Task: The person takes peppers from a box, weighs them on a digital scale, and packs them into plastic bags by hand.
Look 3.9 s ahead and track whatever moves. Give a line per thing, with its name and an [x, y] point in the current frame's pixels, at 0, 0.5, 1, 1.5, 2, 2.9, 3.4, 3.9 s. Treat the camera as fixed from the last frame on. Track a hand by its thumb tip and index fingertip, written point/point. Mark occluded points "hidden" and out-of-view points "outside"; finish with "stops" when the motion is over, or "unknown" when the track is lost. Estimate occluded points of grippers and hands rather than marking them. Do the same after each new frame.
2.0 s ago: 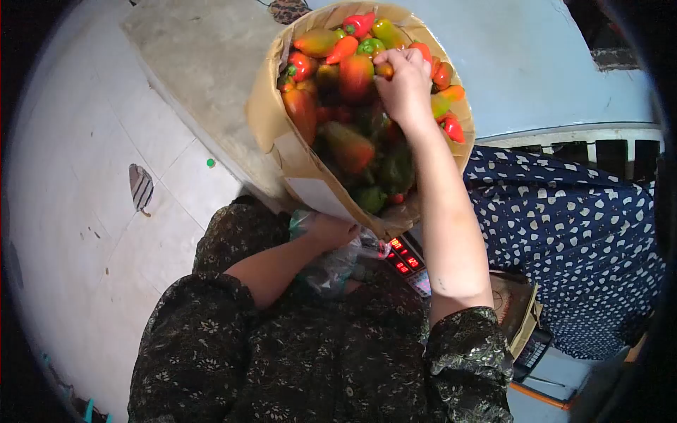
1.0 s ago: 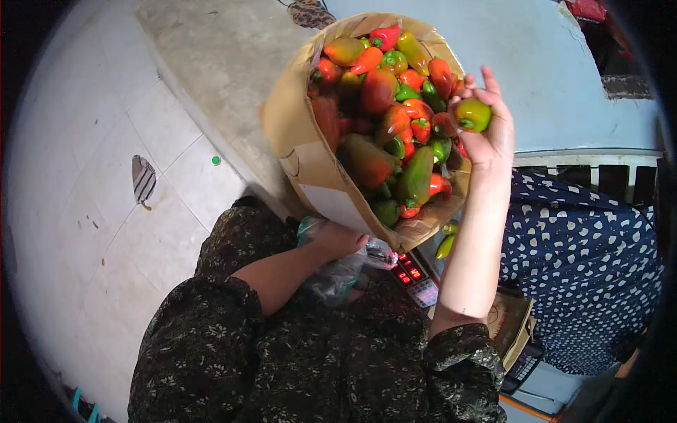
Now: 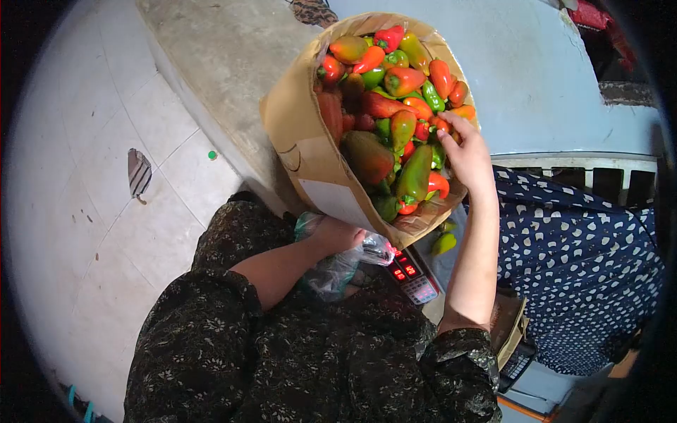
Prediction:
orange and green pepper: hidden hidden hidden [520, 210] [453, 274] [458, 233] stops
red-orange pepper: [439, 126] [469, 141] [498, 158] [526, 177] [449, 258] [451, 250] stops
clear plastic bag: [376, 249] [375, 249] [375, 249] [374, 251] [362, 242] stops
left hand: [363, 235]/[357, 227] [360, 234]/[354, 228] [364, 235]/[357, 228] [362, 237]/[349, 230] [355, 231]/[351, 219] [353, 232]/[351, 222] stops
right hand: [441, 133]/[445, 118] [431, 117]/[427, 96] [426, 118]/[429, 103] [540, 183]/[524, 164] [459, 248]/[453, 254] [463, 218]/[460, 221] [492, 215]/[491, 216] [491, 222]/[490, 221]

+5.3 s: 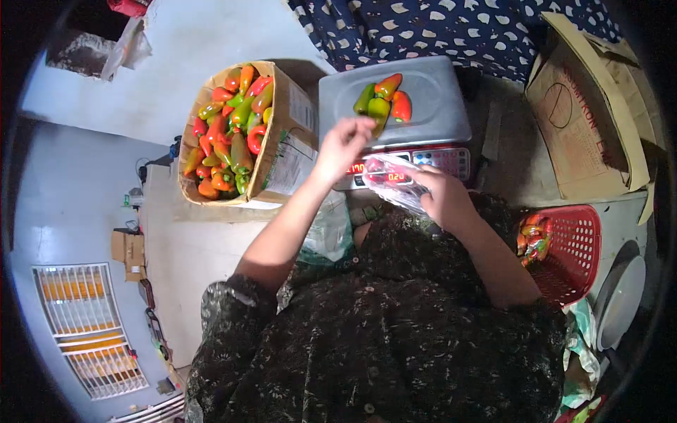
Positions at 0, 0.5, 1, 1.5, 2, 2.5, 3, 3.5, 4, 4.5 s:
yellow-green pepper: [378, 110] [378, 115] [406, 179] [401, 185] [396, 191] [391, 197] [389, 196] [391, 196] [394, 196] hidden
clear plastic bag: [394, 181] [402, 188] [410, 171] [392, 175] [382, 199] [392, 189] [390, 190] [393, 189] [398, 188] hidden
left hand: [367, 137]/[372, 127] [381, 127]/[367, 103] [403, 191]/[403, 168] [409, 203]/[404, 191] [397, 215]/[396, 205] [375, 139]/[375, 132] [406, 104]/[397, 82] [384, 101]/[384, 82] [379, 111]/[384, 94] [398, 214]/[395, 207]
right hand: [427, 195]/[409, 171] [429, 191]/[411, 169] [426, 180]/[412, 157] [416, 193]/[396, 170] [391, 228]/[370, 211] [412, 191]/[391, 175] [412, 189]/[390, 171] [413, 189]/[391, 167] [417, 188]/[396, 166] [403, 204]/[381, 181]

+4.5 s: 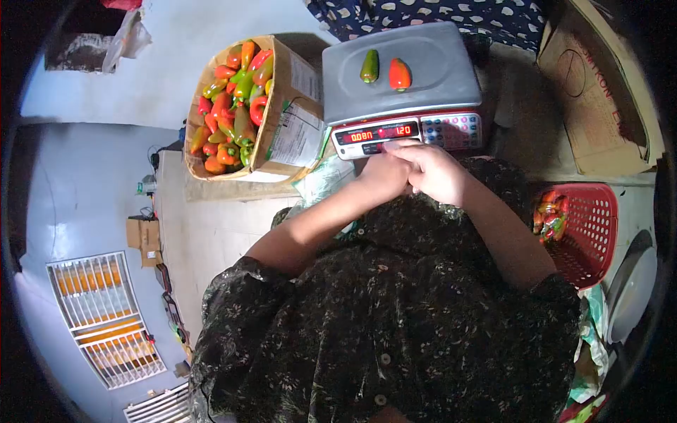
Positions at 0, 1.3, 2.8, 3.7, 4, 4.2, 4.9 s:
yellow-green pepper: hidden hidden [422, 162] [429, 125] [432, 112] [433, 103] [414, 90]
dark green pepper: [369, 67] [400, 142] [394, 164] [429, 136] [444, 124] [421, 54] [390, 52]
orange and green pepper: hidden [413, 154] hidden hidden hidden [413, 78] [396, 64]
red-orange pepper: [400, 74] [400, 74] [414, 116] [418, 99] [419, 94] [420, 90] [396, 82]
clear plastic bag: hidden [408, 135] [410, 147] [378, 156] [412, 127] [401, 85] [387, 80]
left hand: [407, 181]/[404, 174] [392, 154]/[396, 133] [392, 99]/[403, 96] [399, 190]/[408, 170] [406, 156]/[413, 120] [410, 104]/[398, 74] [381, 66]/[385, 62]
right hand: [411, 169]/[387, 145] [428, 145]/[413, 113] [434, 128]/[419, 96] [366, 194]/[342, 165] [312, 137]/[282, 107] [288, 121]/[280, 111] [415, 75]/[416, 69]

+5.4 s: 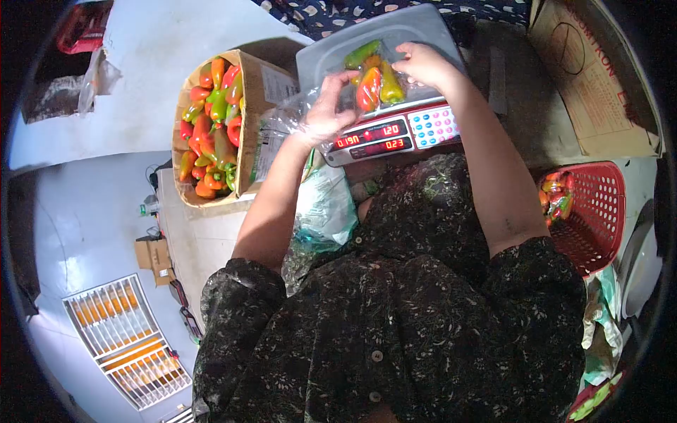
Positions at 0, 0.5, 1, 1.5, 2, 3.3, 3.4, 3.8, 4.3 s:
yellow-green pepper: [390, 86] [384, 88] [391, 85] [386, 68] [384, 70] [375, 91] [389, 91] [394, 89] [400, 94]
dark green pepper: [363, 53] [368, 43] [368, 43] [384, 40] hidden [336, 62] [361, 61] [369, 56] [367, 61]
orange and green pepper: [371, 65] [376, 56] hidden hidden hidden [362, 60] [382, 64] [385, 64] [380, 68]
red-orange pepper: [369, 90] [375, 73] [386, 62] [374, 49] [379, 45] [387, 66] [404, 70] [407, 71] [403, 77]
clear plastic bag: [365, 84] [364, 76] [368, 75] [365, 66] [365, 58] [382, 49] [396, 53] [404, 63] [394, 66]
left hand: [356, 108]/[353, 72] [358, 76]/[354, 68] [373, 87]/[374, 59] [364, 68]/[367, 50] [351, 58]/[355, 45] [357, 105]/[351, 92] [361, 101]/[358, 90] [363, 79]/[353, 78] [383, 86]/[368, 85]
right hand: [391, 66]/[397, 49] [387, 82]/[396, 67] [386, 78]/[398, 54] [385, 79]/[394, 52] [404, 59]/[407, 35] [393, 39]/[378, 42] [405, 43]/[396, 46] [424, 19]/outside [397, 62]/[400, 32]

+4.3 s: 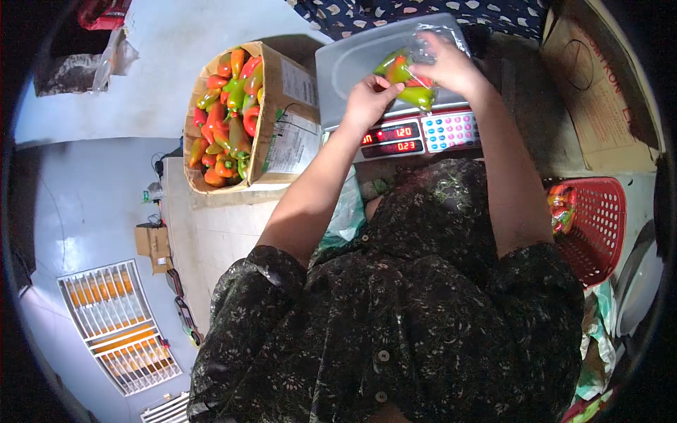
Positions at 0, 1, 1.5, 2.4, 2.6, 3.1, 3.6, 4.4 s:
yellow-green pepper: [416, 97] [382, 100] [385, 83] [393, 81] [393, 85] [401, 76] [392, 94] [381, 103]
orange and green pepper: [399, 71] [379, 66] [380, 61] [380, 63] [379, 64] [384, 61] [384, 63] [384, 69]
red-orange pepper: [420, 81] [405, 76] [408, 70] [415, 59] [415, 53] [416, 57] [418, 61] [418, 54]
clear plastic bag: [413, 70] [395, 81] [398, 74] [401, 73] [401, 74] [403, 75] [400, 78] [395, 79]
left hand: [400, 88]/[386, 87] [376, 88]/[363, 81] [380, 98]/[370, 83] [382, 101]/[382, 94] [382, 101]/[380, 92] [380, 104]/[377, 87] [361, 92]/[358, 82] [374, 63]/[360, 52]
right hand: [415, 66]/[420, 38] [400, 97]/[389, 86] [388, 89]/[392, 80] [403, 90]/[399, 71] [407, 86]/[402, 71] [405, 82]/[402, 73] [396, 75]/[403, 69] [385, 74]/[396, 57]

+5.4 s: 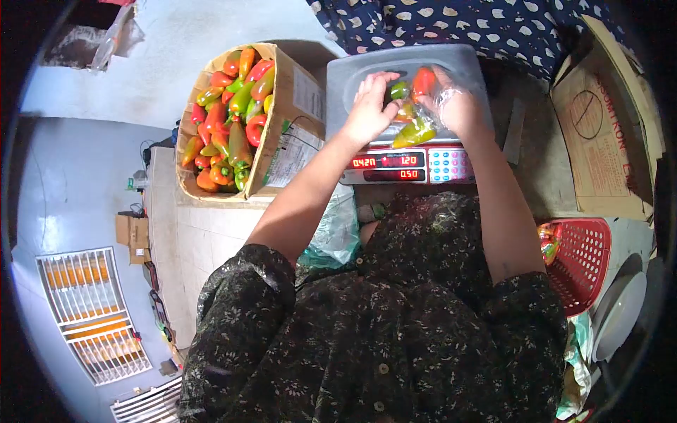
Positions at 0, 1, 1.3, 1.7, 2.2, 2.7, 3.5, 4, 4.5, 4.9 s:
yellow-green pepper: [415, 134] [416, 147] [412, 152] [412, 151] [420, 168] [432, 195] [411, 169] [416, 173] [390, 155] [372, 152]
dark green pepper: [399, 90] hidden hidden hidden [398, 206] [376, 244] [373, 241] [397, 246] [397, 226] [394, 226]
orange and green pepper: [404, 111] [388, 128] [392, 138] [392, 140] [423, 187] [406, 231] [400, 213] [410, 223] [403, 197] [396, 192]
red-orange pepper: [423, 84] [413, 115] [413, 117] [411, 118] [402, 162] [392, 199] [362, 191] [366, 201] [353, 187] [346, 195]
clear plastic bag: [420, 107] [410, 121] [426, 107] [417, 111] [403, 151] [386, 175] [365, 175] [381, 186] [367, 175] [351, 179]
left hand: [398, 105]/[395, 78] [397, 92]/[388, 85] [417, 109]/[401, 84] [402, 106]/[390, 103] [389, 130]/[383, 113] [367, 144]/[385, 165] [327, 136]/[342, 148] [393, 214]/[387, 167] [391, 203]/[386, 178] [372, 193]/[367, 175]
right hand: [421, 99]/[436, 71] [412, 97]/[406, 83] [467, 67]/[462, 71] [416, 130]/[441, 140] [402, 114]/[399, 113] [450, 155]/[443, 131] [395, 231]/[390, 191] [416, 194]/[391, 191] [420, 198]/[406, 191] [418, 208]/[413, 219]

